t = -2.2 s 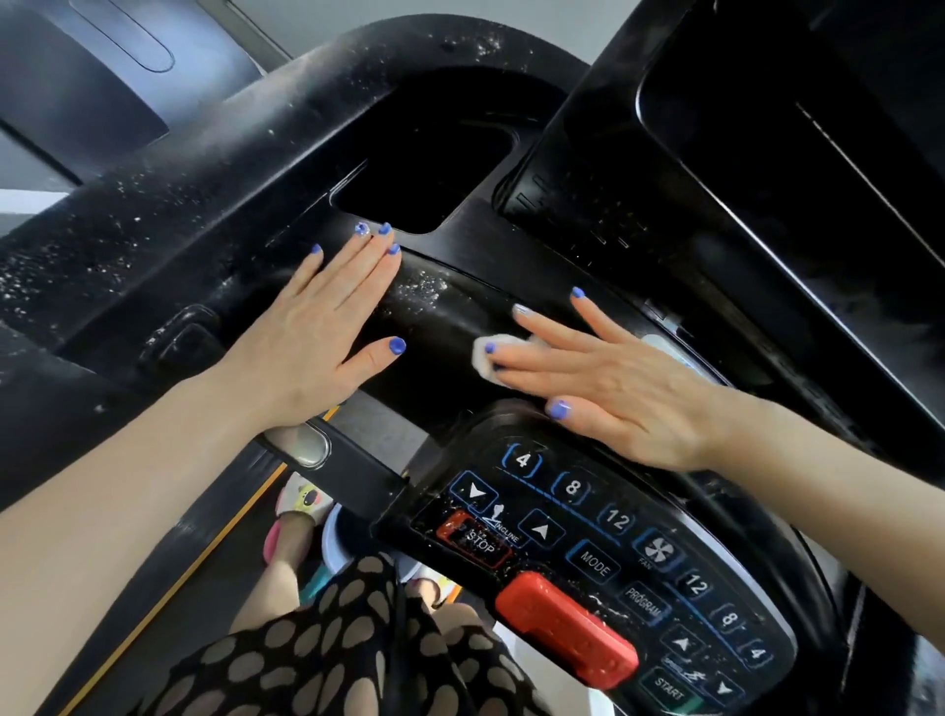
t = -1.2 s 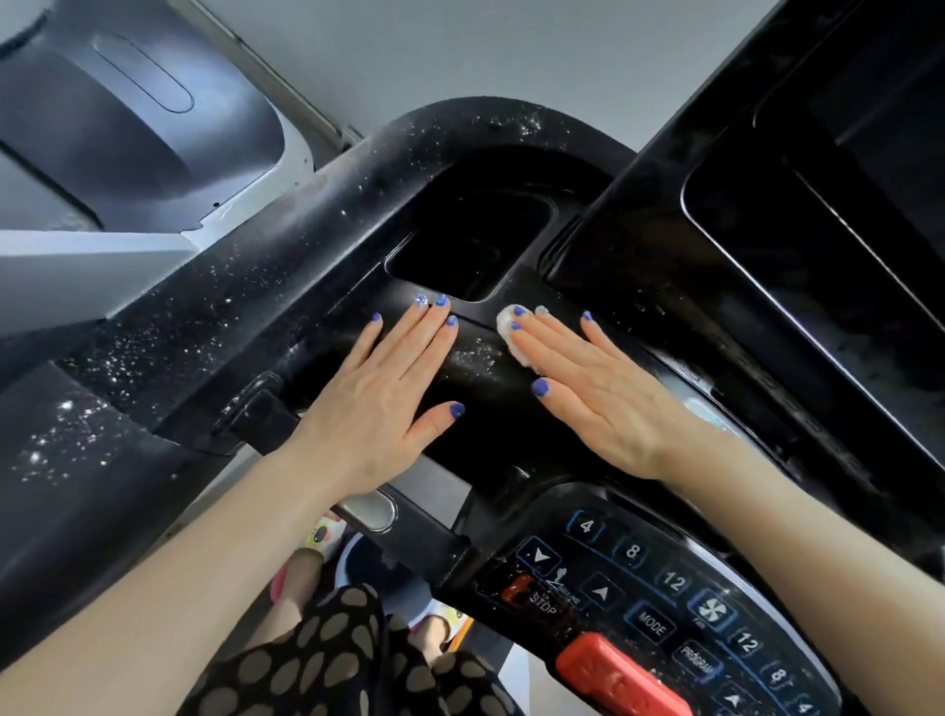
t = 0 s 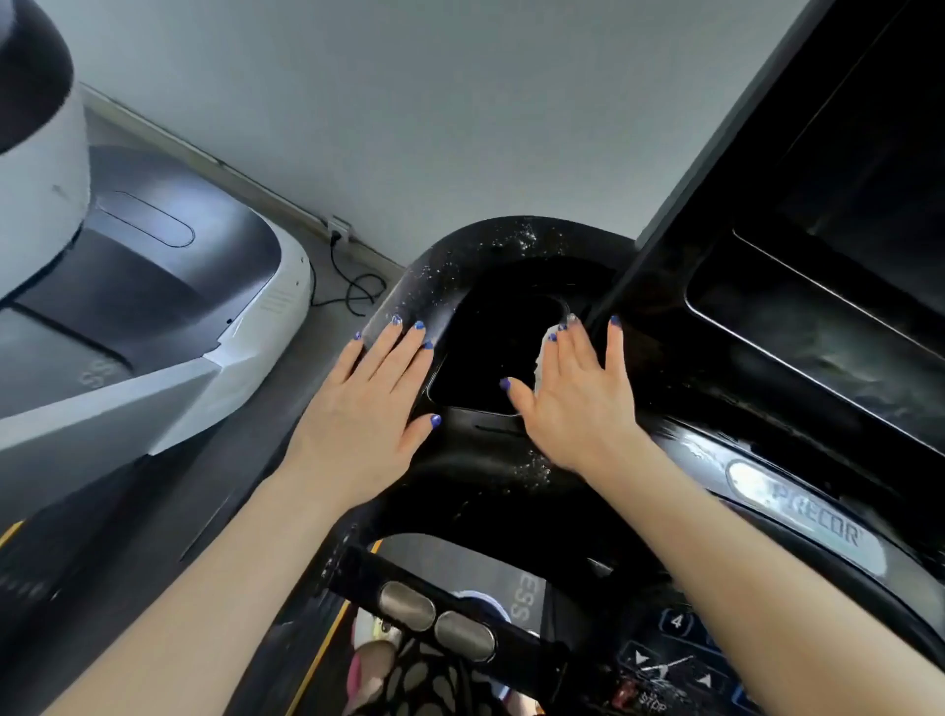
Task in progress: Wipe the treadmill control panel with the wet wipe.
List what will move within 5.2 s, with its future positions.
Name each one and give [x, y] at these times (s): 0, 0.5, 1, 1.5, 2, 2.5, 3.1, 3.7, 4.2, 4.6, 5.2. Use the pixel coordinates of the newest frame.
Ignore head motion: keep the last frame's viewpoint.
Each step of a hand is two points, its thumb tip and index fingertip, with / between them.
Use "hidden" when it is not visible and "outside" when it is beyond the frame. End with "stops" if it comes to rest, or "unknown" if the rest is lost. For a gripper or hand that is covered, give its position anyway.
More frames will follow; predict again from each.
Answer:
white wet wipe: [546, 354] [549, 325] [562, 421] [477, 439] [557, 460] [566, 473] [518, 463] [540, 481] [493, 512] [443, 513] [435, 494]
left hand: [427, 409]/[415, 346] [432, 414]/[417, 346] [399, 467]/[383, 391] [401, 469]/[383, 387] [395, 471]/[384, 390] [396, 475]/[384, 390] [399, 537]/[387, 459] [343, 553]/[317, 482] [349, 564]/[315, 490] stops
right hand: [509, 377]/[564, 343] [528, 354]/[556, 328] [575, 454]/[546, 414] [485, 465]/[461, 428] [576, 487]/[532, 439] [593, 510]/[546, 460] [531, 473]/[524, 475] [586, 533]/[536, 504] [545, 554]/[495, 533] [500, 552]/[460, 532] [451, 537]/[411, 520]

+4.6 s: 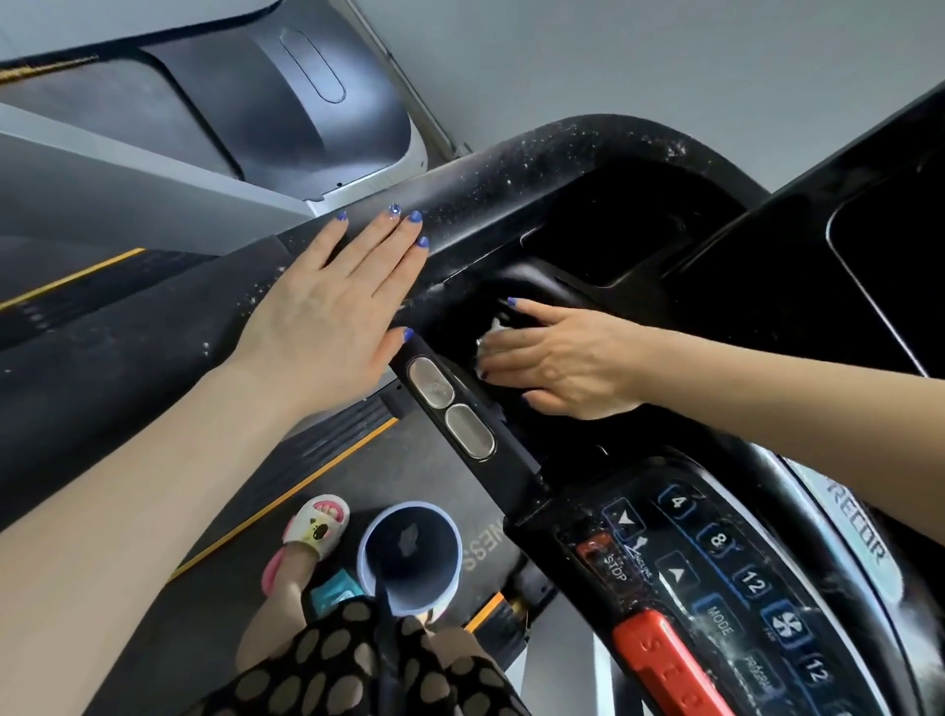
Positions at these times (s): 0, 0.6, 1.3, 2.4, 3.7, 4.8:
white wet wipe: [489, 343] [491, 320] [494, 293] [578, 392] [602, 444] [602, 460]
left hand: [399, 318]/[410, 229] [400, 321]/[412, 229] [400, 323]/[413, 230] [404, 330]/[415, 230] [450, 474]/[479, 400] [433, 485]/[481, 405]
right hand: [527, 393]/[492, 376] [487, 365]/[452, 347] [537, 338]/[489, 331] [602, 417]/[565, 417] [600, 402]/[579, 445] [601, 513]/[573, 513]

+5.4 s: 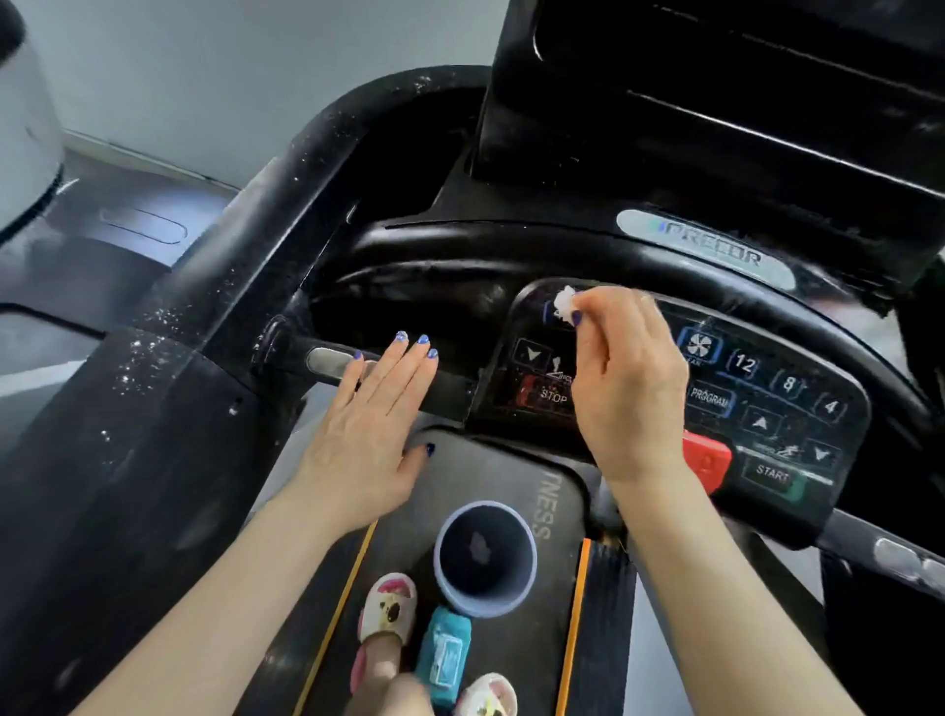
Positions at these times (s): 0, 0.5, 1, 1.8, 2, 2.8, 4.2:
white wet wipe: [567, 304] [525, 359] [538, 422] [547, 360] [546, 427] [539, 361] [580, 298]
left hand: [423, 444]/[429, 350] [407, 449]/[427, 353] [409, 441]/[443, 355] [403, 442]/[441, 357] [447, 430]/[460, 355] [455, 433]/[461, 357] [481, 430]/[486, 347]
right hand: [598, 314]/[583, 306] [470, 409]/[488, 359] [479, 461]/[533, 410] [493, 403]/[535, 348] [493, 468]/[537, 413] [475, 412]/[512, 349] [531, 363]/[553, 298]

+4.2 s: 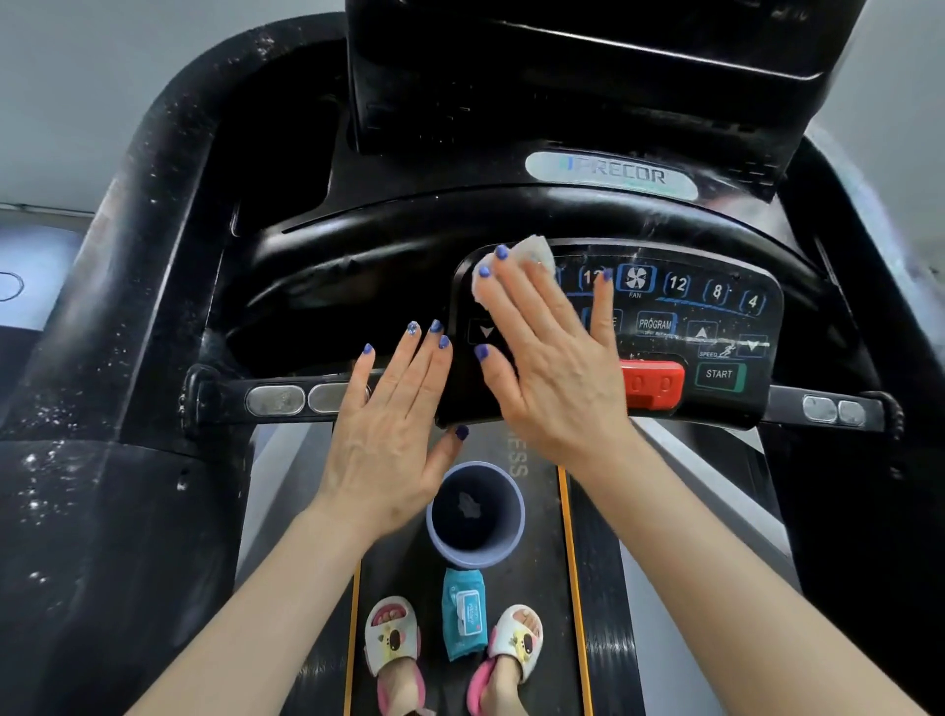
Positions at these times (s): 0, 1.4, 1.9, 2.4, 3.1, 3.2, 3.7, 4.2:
white wet wipe: [518, 263] [532, 385] [559, 300] [647, 232] [548, 308] [560, 297] [567, 321] [540, 378]
left hand: [456, 418]/[437, 336] [455, 411]/[440, 329] [457, 409]/[443, 329] [458, 411]/[442, 329] [466, 408]/[456, 327] stops
right hand: [489, 341]/[491, 269] [486, 454]/[511, 380] [515, 366]/[529, 297] [608, 280]/[621, 215] [511, 396]/[511, 319] [545, 380]/[533, 309] [532, 399]/[538, 326] [528, 453]/[528, 377]

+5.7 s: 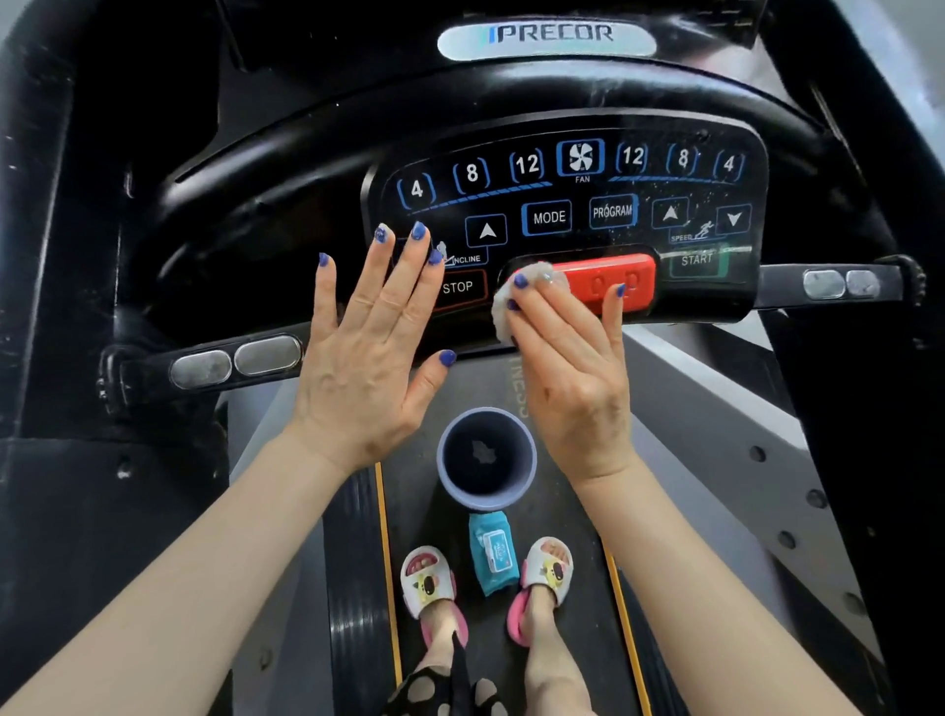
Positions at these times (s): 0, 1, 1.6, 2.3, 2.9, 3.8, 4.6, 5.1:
white wet wipe: [521, 297] [609, 262] [591, 229] [555, 161] [551, 127] [625, 212] [653, 89] [680, 99]
left hand: [446, 340]/[426, 245] [490, 355]/[502, 278] [494, 355]/[503, 272] [489, 334]/[478, 244] [487, 339]/[479, 247] [522, 299]/[506, 203] [522, 299]/[512, 208] [522, 300]/[511, 209]
right hand: [527, 322]/[518, 294] [612, 311]/[599, 255] [563, 308]/[583, 231] [523, 240]/[533, 169] [545, 211]/[534, 135] [584, 285]/[602, 212] [576, 151]/[618, 74] [619, 189]/[655, 99]

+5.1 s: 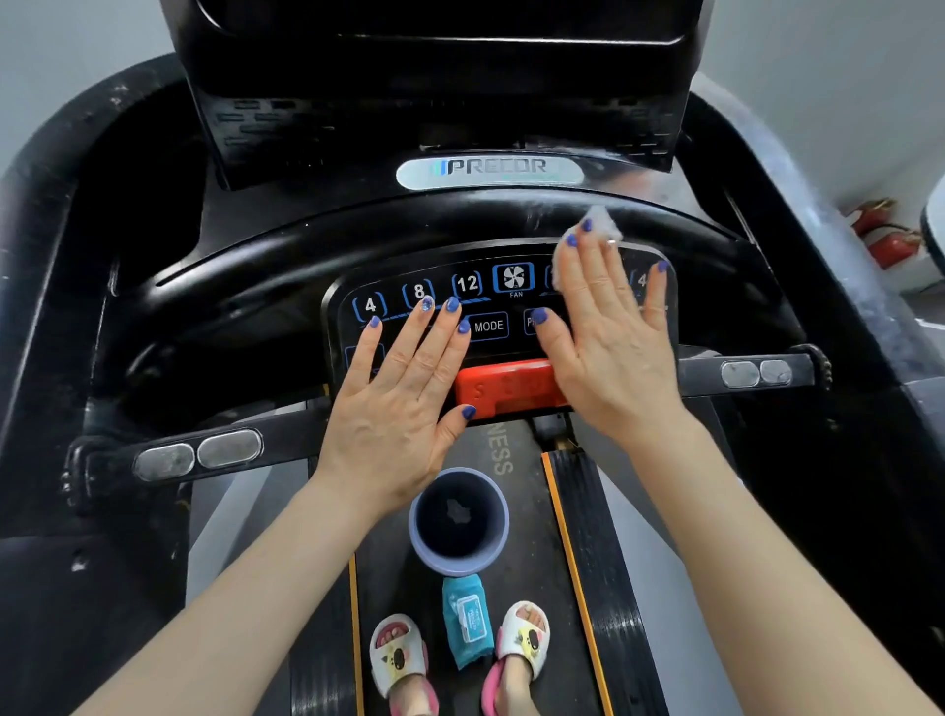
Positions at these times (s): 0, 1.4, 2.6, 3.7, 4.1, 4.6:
white wet wipe: [591, 236] [602, 250] [621, 247] [638, 362] [632, 311] [674, 372]
left hand: [465, 396]/[454, 318] [494, 385]/[485, 310] stops
right hand: [544, 306]/[574, 231] [588, 320]/[583, 253] [580, 325]/[596, 250] [594, 407]/[621, 352] [576, 365]/[607, 304] [628, 412]/[668, 359]

